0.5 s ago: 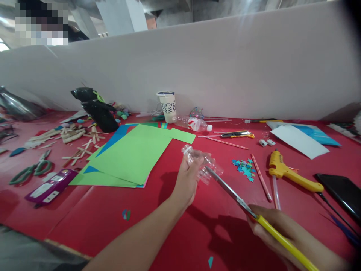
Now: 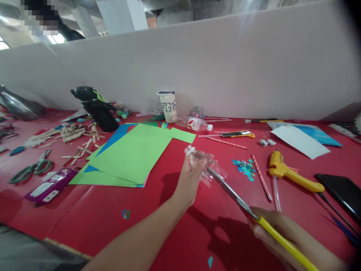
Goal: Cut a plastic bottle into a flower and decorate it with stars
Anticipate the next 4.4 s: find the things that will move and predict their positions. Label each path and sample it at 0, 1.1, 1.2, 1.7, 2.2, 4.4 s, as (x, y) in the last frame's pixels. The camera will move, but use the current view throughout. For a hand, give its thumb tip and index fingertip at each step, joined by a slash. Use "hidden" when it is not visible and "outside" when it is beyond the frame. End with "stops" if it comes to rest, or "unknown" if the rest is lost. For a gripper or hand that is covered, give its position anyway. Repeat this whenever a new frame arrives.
clear cut plastic bottle top: (204, 165) (210, 168) (210, 168) (210, 168) (210, 169) (193, 157)
left hand: (205, 159)/(204, 155) (213, 163)/(212, 159) (212, 163)/(212, 159) (214, 166)/(213, 160) (214, 166)/(212, 159) (195, 150)/(197, 148)
right hand: (249, 229)/(254, 236) (252, 223)/(253, 237) (251, 224)/(253, 238) (250, 224)/(249, 231) (252, 225)/(249, 236) (260, 233)/(264, 238)

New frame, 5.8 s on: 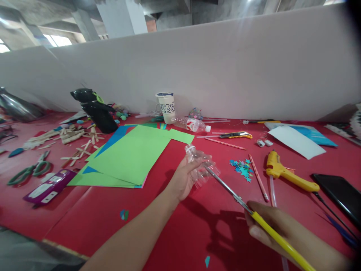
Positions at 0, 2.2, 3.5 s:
large yellow-handled scissors: (253, 214) hidden (256, 222)
left hand: (203, 160)/(202, 155) (198, 155)/(195, 152) (204, 160)/(202, 157)

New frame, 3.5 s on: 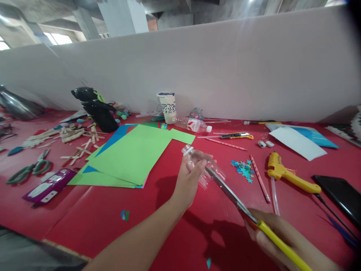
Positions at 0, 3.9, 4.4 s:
large yellow-handled scissors: (258, 224) (261, 222) (259, 208)
left hand: (205, 161)/(203, 157) (213, 171)/(209, 159) (212, 175)/(207, 155)
right hand: (249, 236)/(251, 243) (253, 232)/(260, 248) (265, 217)/(268, 235)

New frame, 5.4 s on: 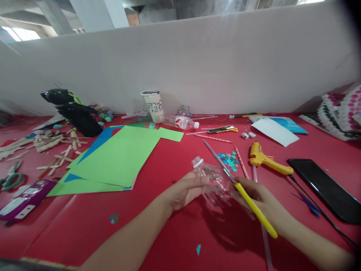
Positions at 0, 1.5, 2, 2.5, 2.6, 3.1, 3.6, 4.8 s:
clear cut plastic bottle top: (211, 179) (201, 175) (191, 160) (208, 175) (208, 176) (207, 175) (206, 174) (180, 156)
large yellow-handled scissors: (237, 186) (236, 188) (239, 193) (251, 179) (250, 181) (243, 199) (241, 200) (241, 209)
left hand: (209, 181)/(218, 171) (204, 171)/(206, 167) (192, 155)/(190, 151) (217, 181)/(211, 169) (215, 181)/(210, 167) (213, 182)/(211, 169) (212, 180)/(211, 169) (178, 149)/(184, 149)
right hand: (225, 195)/(237, 198) (225, 194)/(237, 200) (230, 213)/(242, 212) (230, 191)/(238, 190) (229, 195)/(233, 192) (226, 204)/(231, 205) (225, 205)/(228, 202) (236, 225)/(235, 222)

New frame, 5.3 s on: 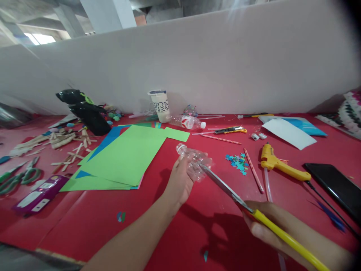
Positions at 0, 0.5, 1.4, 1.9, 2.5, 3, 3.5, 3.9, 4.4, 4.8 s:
clear cut plastic bottle top: (195, 161) (195, 161) (194, 160) (196, 161) (199, 163) (201, 164) stops
left hand: (193, 153)/(197, 153) (193, 152)/(197, 153) (193, 153)/(195, 151) (195, 154)/(195, 153) (200, 157)/(199, 155) (202, 159)/(200, 155) (202, 159)/(203, 156) (203, 160)/(204, 156) (207, 164)/(207, 158) (206, 164)/(207, 158)
right hand: (251, 232)/(260, 235) (245, 227)/(255, 236) (240, 223)/(251, 230) (241, 222)/(248, 226) (241, 220)/(249, 227) (241, 217)/(252, 229) (241, 218)/(248, 230) (240, 223)/(250, 233) (245, 221)/(252, 236) (242, 225)/(255, 236)

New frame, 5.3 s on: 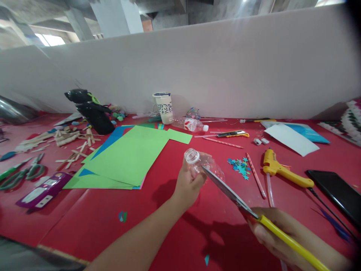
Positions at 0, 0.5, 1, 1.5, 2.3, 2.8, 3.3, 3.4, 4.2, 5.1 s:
clear cut plastic bottle top: (202, 166) (197, 163) (199, 166) (201, 167) (197, 163) (196, 162) (197, 162) (197, 162) (198, 163) (202, 165)
large yellow-handled scissors: (259, 218) (258, 213) (255, 207) (252, 207) (255, 215) (256, 216) (255, 216) (255, 216) (254, 215) (256, 217)
left hand: (208, 171)/(207, 159) (203, 162)/(200, 154) (199, 162)/(200, 153) (202, 166)/(201, 157) (197, 156)/(200, 154) (197, 155)/(199, 154) (198, 156)/(199, 154) (198, 156)/(199, 154) (199, 156)/(198, 154) (203, 158)/(203, 158)
right hand: (250, 226)/(266, 247) (256, 218)/(265, 236) (244, 214)/(257, 229) (240, 213)/(254, 227) (246, 228)/(257, 239) (244, 225)/(262, 239) (243, 223)/(254, 238) (245, 221)/(254, 237) (246, 221)/(253, 233) (245, 221)/(252, 233)

